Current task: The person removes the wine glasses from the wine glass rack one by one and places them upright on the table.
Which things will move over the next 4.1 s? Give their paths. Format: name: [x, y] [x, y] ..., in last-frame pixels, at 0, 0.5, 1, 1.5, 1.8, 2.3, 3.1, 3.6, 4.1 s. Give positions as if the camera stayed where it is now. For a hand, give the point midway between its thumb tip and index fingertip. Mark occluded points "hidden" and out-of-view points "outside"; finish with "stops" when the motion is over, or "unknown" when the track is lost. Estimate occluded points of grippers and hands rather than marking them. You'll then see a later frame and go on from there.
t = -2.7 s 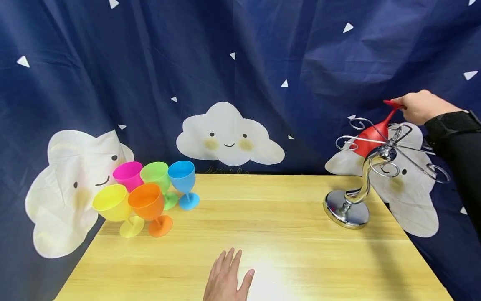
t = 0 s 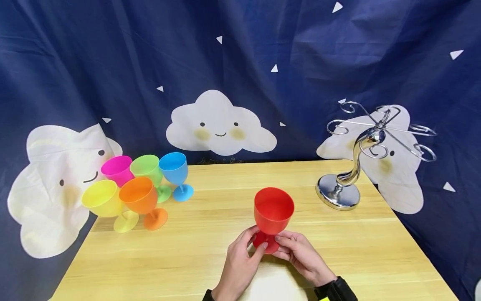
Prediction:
red plastic wine glass: [272, 218] [260, 227] [255, 225] [233, 221] [219, 223] [203, 216] [179, 200] [172, 198] hidden
left hand: [266, 235] [258, 238] [253, 240] [236, 236] [221, 236] [205, 230] [183, 214] [177, 211] unknown
right hand: [272, 237] [261, 241] [260, 242] [279, 235] [295, 239] [304, 244] stops

